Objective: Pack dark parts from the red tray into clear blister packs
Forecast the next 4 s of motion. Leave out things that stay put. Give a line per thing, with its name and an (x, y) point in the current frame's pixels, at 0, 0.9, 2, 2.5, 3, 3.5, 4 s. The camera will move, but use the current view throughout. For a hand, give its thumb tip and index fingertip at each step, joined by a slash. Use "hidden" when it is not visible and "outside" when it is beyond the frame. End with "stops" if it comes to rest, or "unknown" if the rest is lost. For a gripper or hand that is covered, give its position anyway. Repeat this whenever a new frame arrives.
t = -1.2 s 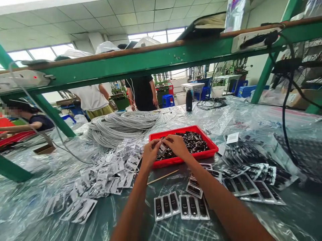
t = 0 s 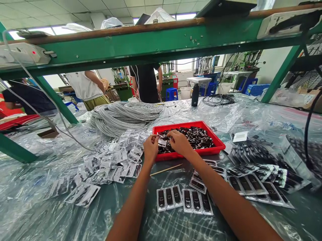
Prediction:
thin wooden stick: (167, 169) (167, 169) (160, 158) (163, 154) (161, 163) (169, 159) (178, 152)
clear blister pack with dark parts: (169, 197) (169, 197) (171, 191) (165, 186) (159, 193) (164, 188) (166, 186)
left hand: (159, 137)/(159, 137) (163, 137)/(161, 137) (166, 200)/(169, 193) (167, 198)/(162, 183) (167, 193)/(162, 186) (169, 193)/(165, 183) (167, 195)/(162, 184)
right hand: (171, 139)/(165, 136) (160, 137)/(160, 138) (163, 161)/(163, 164) (153, 154)/(158, 171) (150, 170)/(159, 183) (157, 161)/(162, 175) (163, 152)/(169, 164)

